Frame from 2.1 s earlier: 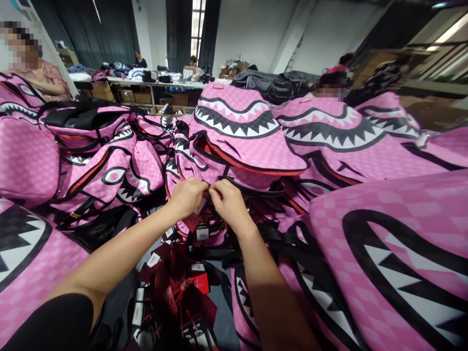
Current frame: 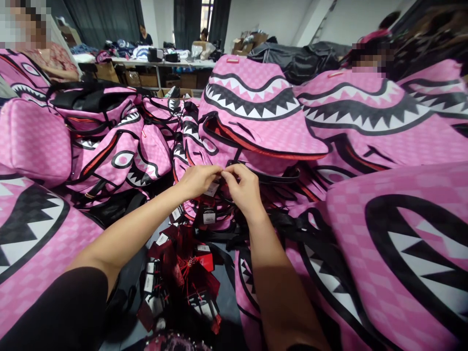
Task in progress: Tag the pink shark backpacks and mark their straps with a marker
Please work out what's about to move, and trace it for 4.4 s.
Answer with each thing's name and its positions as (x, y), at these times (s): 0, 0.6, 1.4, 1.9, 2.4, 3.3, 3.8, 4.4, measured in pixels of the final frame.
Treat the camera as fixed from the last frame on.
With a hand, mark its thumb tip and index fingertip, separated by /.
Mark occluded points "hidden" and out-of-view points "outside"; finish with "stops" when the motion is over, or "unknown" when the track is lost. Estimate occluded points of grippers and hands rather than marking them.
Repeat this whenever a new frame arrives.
dark hang tag with white barcode label: (212, 189) (213, 189) (213, 186) (221, 198) stops
bunch of red and black hang tags: (181, 276) (181, 276) (181, 276) (175, 276) (174, 281) (170, 273) (171, 273) (172, 280)
left hand: (214, 175)/(219, 176) (218, 175)/(222, 174) (218, 177)/(221, 164) (166, 253)/(169, 248) (184, 285)/(180, 260) (185, 264)/(189, 265) (183, 264)/(189, 264) (185, 268)/(188, 269)
right hand: (224, 172)/(223, 178) (226, 170)/(230, 169) (231, 170)/(234, 168) (187, 273)/(190, 269) (183, 268)/(187, 269) (187, 263)/(189, 267) (186, 264)/(187, 260) (184, 266)/(183, 254)

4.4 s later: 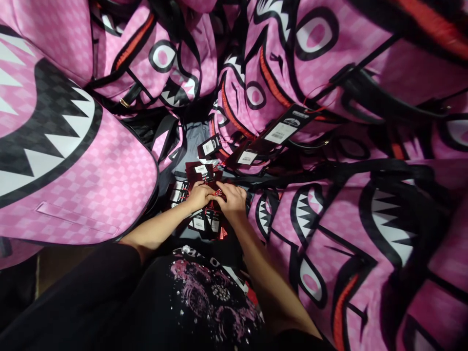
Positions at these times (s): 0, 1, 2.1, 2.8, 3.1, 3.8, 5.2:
bunch of red and black hang tags: (206, 202) (196, 204) (191, 203) stops
right hand: (215, 194)/(216, 185) (215, 197)/(214, 199) (217, 198)/(217, 196) (213, 201)/(214, 203) (214, 201)/(216, 203) stops

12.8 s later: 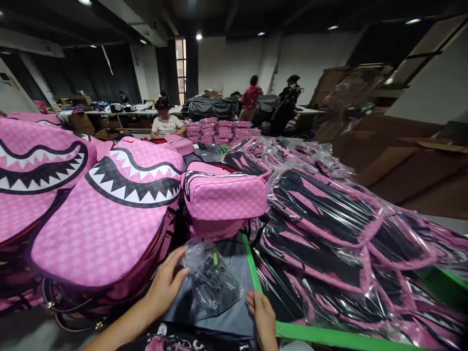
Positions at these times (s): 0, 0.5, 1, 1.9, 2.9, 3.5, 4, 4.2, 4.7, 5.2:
clear plastic bag of small parts: (212, 281) (214, 254) (214, 254) (214, 254) (189, 296) (182, 307) (180, 313) (166, 327) outside outside
green marker: (215, 258) (215, 258) (215, 258) (215, 258) (215, 258) (208, 284) (202, 311) (198, 324) (228, 271) (187, 290)
pink shark backpack: (110, 210) (110, 210) (110, 210) (110, 210) (110, 210) (110, 210) (110, 210) (110, 210) (122, 199) (121, 198)
short stack of pink shark backpacks: (222, 200) (230, 199) (234, 166) (215, 164) stops
left hand: (183, 270)/(185, 253) (210, 211)/(208, 192) (221, 177)/(218, 163) (208, 219)/(203, 207) (192, 324)/(193, 297) (163, 303)/(167, 301) (160, 301)/(163, 284) (157, 320)/(161, 301) (126, 274)/(122, 251) (103, 249)/(109, 241)
right hand: (252, 291)/(251, 292) (231, 231)/(228, 236) unknown

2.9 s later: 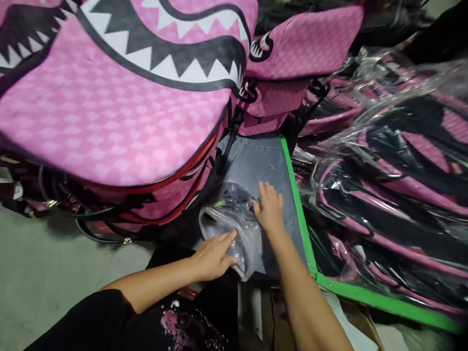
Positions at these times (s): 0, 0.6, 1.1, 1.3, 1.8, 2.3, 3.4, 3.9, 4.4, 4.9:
clear plastic bag of small parts: (233, 232) (226, 241) (223, 246) (210, 258) outside stops
green marker: (222, 204) (223, 229) (225, 255) (226, 268) (276, 222) (214, 232) (228, 185) (257, 239) (306, 327) outside
pink shark backpack: (132, 93) (132, 93) (132, 93) (132, 93) (146, 79) (143, 73) outside hidden (251, 283) (249, 284)
left hand: (233, 258)/(234, 234) (198, 233)/(202, 231) (195, 230)/(198, 215) (193, 247)/(197, 231) (157, 184)/(149, 148) (114, 133)/(126, 127) unknown
right hand: (254, 201)/(258, 189) (209, 213)/(207, 215) (218, 227)/(217, 222) (219, 283)/(219, 268) (271, 231)/(272, 217) (223, 240)/(214, 221) (202, 195)/(211, 172) unknown

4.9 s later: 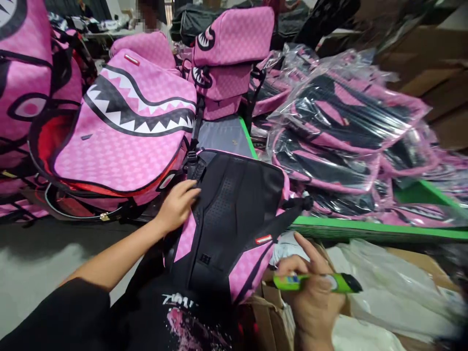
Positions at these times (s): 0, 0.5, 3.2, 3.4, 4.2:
green marker: (316, 283) (275, 226) hidden (285, 233) (270, 224)
pink shark backpack: (228, 222) (217, 216) stops
left hand: (189, 205)/(198, 195) (178, 219)/(184, 200) (258, 195)/(246, 186) (253, 207)/(248, 192) (245, 223)/(242, 210)
right hand: (322, 262)/(298, 230) (280, 218)/(263, 207) unknown

